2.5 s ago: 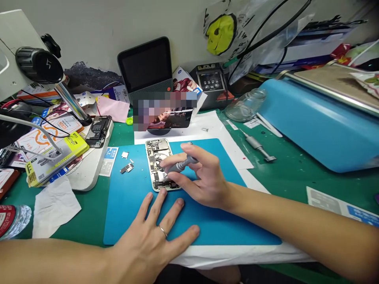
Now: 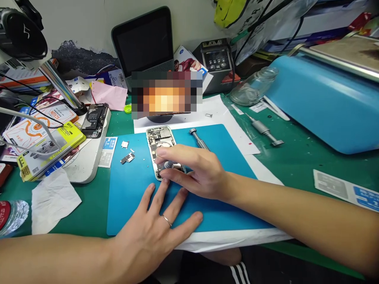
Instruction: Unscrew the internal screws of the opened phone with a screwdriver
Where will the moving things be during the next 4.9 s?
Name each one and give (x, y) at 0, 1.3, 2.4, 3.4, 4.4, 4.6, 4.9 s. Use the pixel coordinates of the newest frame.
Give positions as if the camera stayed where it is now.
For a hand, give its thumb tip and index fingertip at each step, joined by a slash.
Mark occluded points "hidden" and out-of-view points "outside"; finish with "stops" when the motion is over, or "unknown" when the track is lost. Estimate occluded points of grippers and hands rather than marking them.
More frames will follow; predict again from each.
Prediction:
silver precision screwdriver: (168, 165) (167, 164) (167, 165) (168, 164) (168, 165) (170, 158) (174, 156)
right hand: (164, 174)/(156, 158) (166, 169)/(154, 155) (166, 168)/(155, 155) (165, 170)/(157, 155) (165, 171)/(157, 153) (165, 167)/(159, 143) (167, 166)/(168, 139)

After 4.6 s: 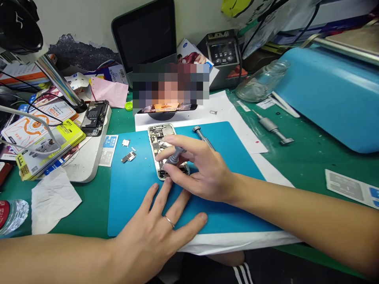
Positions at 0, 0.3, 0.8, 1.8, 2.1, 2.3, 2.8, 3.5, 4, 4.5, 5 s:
silver precision screwdriver: (174, 158) (177, 156) (167, 165) (171, 162) (170, 162) (170, 161) (169, 162) (168, 161) (182, 166) (198, 144) (190, 141)
left hand: (179, 237)/(204, 215) (178, 238)/(204, 216) (179, 236)/(204, 214) (178, 240)/(205, 214) (178, 241)/(205, 215) (179, 239)/(204, 215) (180, 236)/(203, 215) (180, 237)/(204, 215) (180, 240)/(204, 215) (179, 242)/(205, 217) (179, 245)/(205, 217)
right hand: (168, 167)/(162, 142) (170, 166)/(172, 138) (160, 177)/(165, 159) (160, 173)/(165, 159) (161, 173)/(166, 159) (161, 173)/(166, 158) (160, 173)/(165, 158) (163, 171)/(160, 151) (169, 171)/(166, 154) (196, 139)/(190, 146) unknown

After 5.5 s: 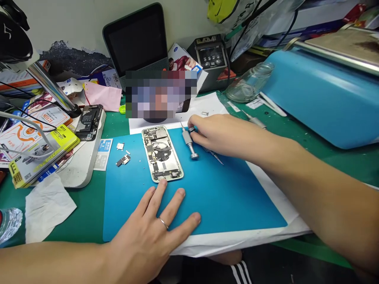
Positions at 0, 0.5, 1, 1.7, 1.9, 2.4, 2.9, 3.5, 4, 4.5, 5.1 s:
dark gray precision screwdriver: (204, 147) (196, 141) (193, 124) (186, 127) (185, 123) (190, 119) (194, 115) (197, 113) (197, 113) (197, 113) (205, 112)
right hand: (194, 131)/(195, 131) (189, 127)/(181, 124) (196, 109)/(188, 105) (186, 118)/(179, 112) (182, 125)/(179, 111) (185, 125)/(179, 106) (187, 120)/(181, 101) (189, 118)/(187, 95) (189, 119)/(185, 96) (188, 119)/(185, 95) (193, 120)/(196, 87)

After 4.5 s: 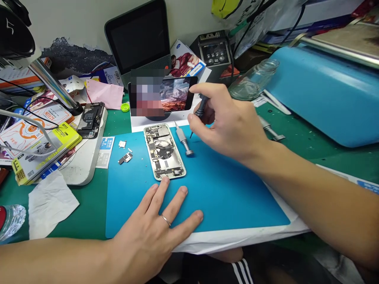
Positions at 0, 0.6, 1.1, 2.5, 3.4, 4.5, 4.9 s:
dark gray precision screwdriver: (200, 110) (209, 109) (179, 166) (196, 122) (185, 132) stops
left hand: (177, 240)/(202, 214) (176, 241)/(201, 215) (176, 243)/(201, 215) (156, 152)/(152, 150) (157, 155)/(158, 154) stops
right hand: (191, 117)/(188, 92) (197, 117)/(201, 83) (175, 174)/(177, 177) (190, 125)/(207, 105) (181, 134)/(194, 114) (179, 137)/(191, 118) (179, 136)/(192, 119)

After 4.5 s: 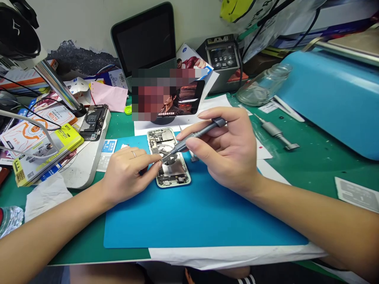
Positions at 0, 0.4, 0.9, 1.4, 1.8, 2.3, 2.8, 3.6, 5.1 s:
dark gray precision screwdriver: (191, 139) (191, 139) (189, 139) (189, 137) (188, 137) (189, 137) (195, 132) (195, 137) (182, 159)
left hand: (161, 162)/(162, 161) (161, 163)/(162, 162) (160, 160)/(161, 160) (159, 160)/(161, 160) (160, 160)/(161, 159) (162, 162)/(162, 155) (158, 162)/(152, 162) (159, 163)/(151, 174) (163, 177)/(149, 182)
right hand: (185, 142)/(200, 123) (185, 142)/(200, 124) (181, 148)/(195, 122) (180, 146)/(195, 120) (180, 147)/(194, 121) (181, 145)/(195, 118) (189, 142)/(203, 103) (186, 147)/(203, 105) (176, 167)/(175, 146)

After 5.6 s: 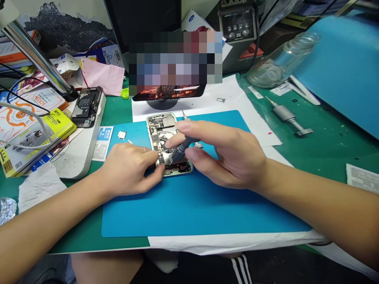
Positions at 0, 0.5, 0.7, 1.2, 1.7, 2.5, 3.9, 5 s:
dark gray precision screwdriver: (181, 150) (181, 145) (180, 150) (179, 153) (178, 155) (176, 155) (175, 158) (168, 151)
left hand: (163, 166)/(147, 171) (160, 165)/(148, 171) (160, 165)/(147, 171) (162, 165)/(147, 172) (162, 164)/(148, 170) (161, 164)/(150, 170) (162, 164)/(152, 170) (139, 135)/(142, 152)
right hand: (186, 153)/(173, 131) (183, 154)/(169, 132) (183, 157)/(169, 139) (181, 159)/(172, 146) (181, 164)/(169, 150) (182, 159)/(167, 151) (183, 162)/(164, 154) (168, 158)/(172, 159)

